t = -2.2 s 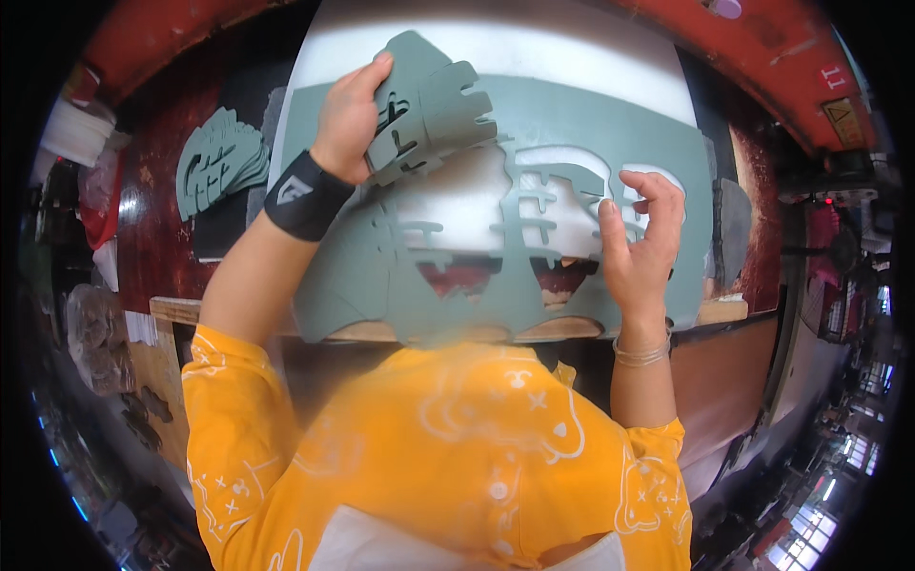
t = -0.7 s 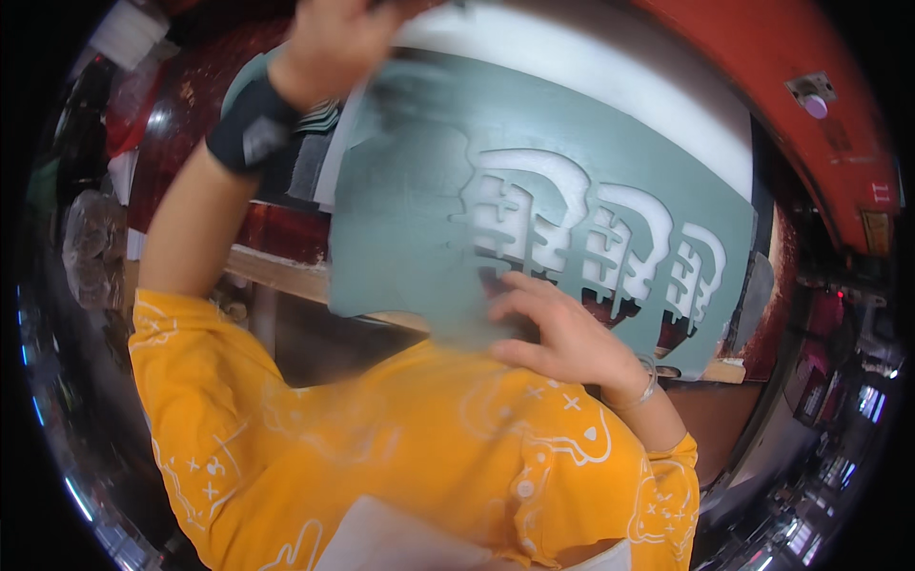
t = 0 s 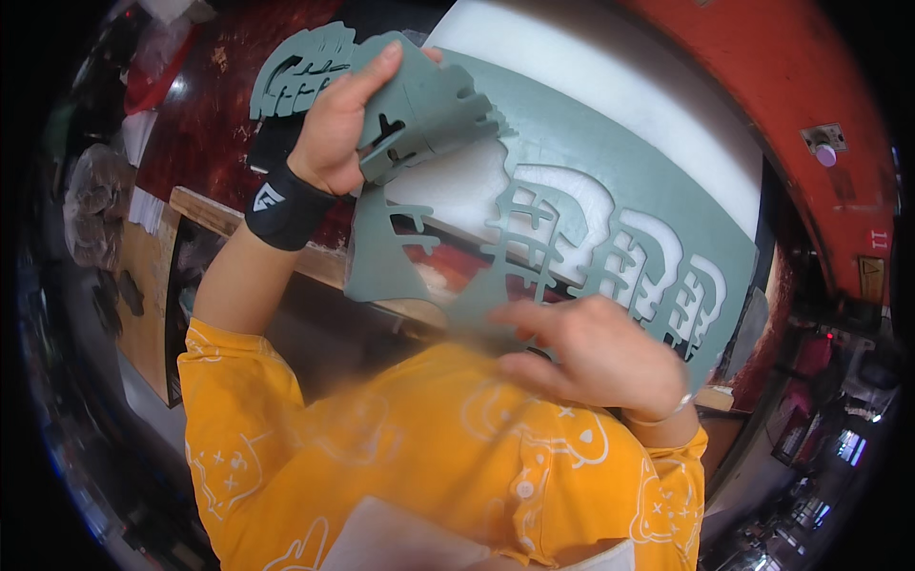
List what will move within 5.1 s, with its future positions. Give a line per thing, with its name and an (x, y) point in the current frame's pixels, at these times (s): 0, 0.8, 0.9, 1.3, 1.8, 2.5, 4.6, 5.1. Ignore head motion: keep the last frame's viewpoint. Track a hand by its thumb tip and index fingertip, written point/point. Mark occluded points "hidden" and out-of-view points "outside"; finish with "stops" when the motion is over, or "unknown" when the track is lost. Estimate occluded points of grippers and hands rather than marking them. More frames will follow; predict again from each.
bunch of green die-cut shoe pieces: (422, 111) (399, 147) (380, 142) (362, 53) (374, 27) outside hidden hidden
green sheet with cut-out holes: (558, 228) (558, 228) (558, 228) (558, 228) (558, 228) (558, 228) (622, 293) (554, 535)
left hand: (410, 58)/(458, 79) (349, 112)/(378, 106) (331, 128)/(355, 102) (357, 105)/(348, 57) outside outside (580, 70)/(556, 32) (733, 510)/(740, 513)
right hand: (512, 353)/(510, 310) (425, 170)/(460, 108) (413, 160)/(438, 103) (386, 91)/(409, 72) (453, 245)/(467, 238) (481, 150)/(436, 43) (660, 450)/(663, 445) outside

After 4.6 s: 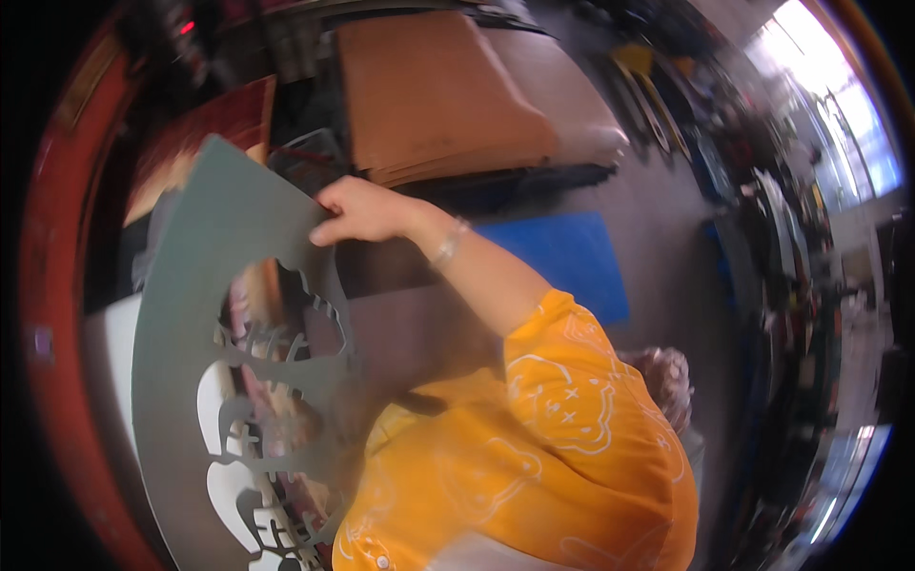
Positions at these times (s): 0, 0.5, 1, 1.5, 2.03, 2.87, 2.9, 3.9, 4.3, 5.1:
green sheet with cut-out holes: (243, 385) (546, 182) (612, 255) (547, 294) (548, 292) (594, 269) (590, 271) (564, 281) stops
left hand: outside (325, 47)/(326, 26) (550, 152)/(562, 154) (428, 313)/(428, 306) (472, 249)/(473, 236) (577, 175)/(571, 176) (566, 178)/(560, 179) (388, 290)/(380, 285) (441, 311)/(436, 315) (549, 390)/(545, 393)
right hand: (321, 239)/(321, 226) (721, 229)/(723, 244) (706, 324)/(708, 319) (485, 398)/(486, 397) (507, 379)/(508, 391) (642, 344)/(639, 350) (629, 348)/(627, 355) (552, 427)/(552, 435) (641, 487)/(644, 495) (639, 522)/(641, 524)

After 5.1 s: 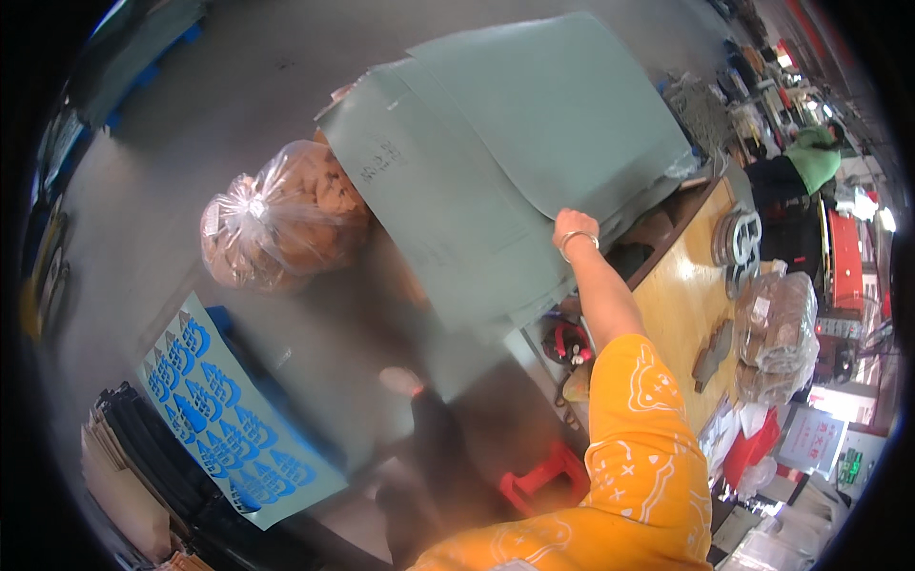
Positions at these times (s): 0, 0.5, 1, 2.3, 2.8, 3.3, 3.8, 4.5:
large uncut green sheet: (550, 121) (566, 84) (497, 151) (517, 101) (500, 128) (500, 140) (506, 134) (528, 114)
left hand: (352, 534)/(357, 537) (343, 547)/(348, 548) (326, 513)/(328, 505) (304, 190)/(256, 182) (412, 222)/(392, 218) (406, 282)/(389, 287) (410, 208)/(389, 195) (445, 193)/(407, 204)
right hand: (562, 228)/(567, 213) (606, 142)/(625, 156) (404, 276)/(415, 278) (523, 211)/(542, 226) (524, 163)/(531, 174) (648, 83)/(622, 76) (556, 137)/(575, 150) (642, 72)/(627, 71)

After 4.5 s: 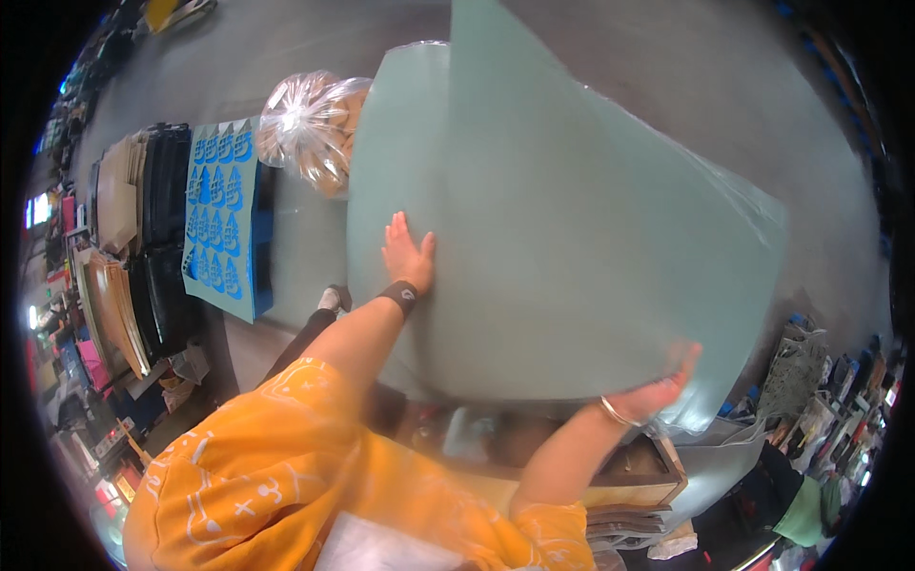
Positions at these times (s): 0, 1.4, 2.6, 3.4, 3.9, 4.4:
large uncut green sheet: (550, 250) (578, 255) (715, 529) (656, 562) outside outside
left hand: (430, 236)/(399, 214) (510, 122)/(513, 87) (487, 276)/(516, 223) (489, 272)/(518, 219) (483, 404)/(508, 378) (506, 413)/(529, 390)
right hand: (696, 358)/(677, 338) (590, 120)/(613, 136) unknown

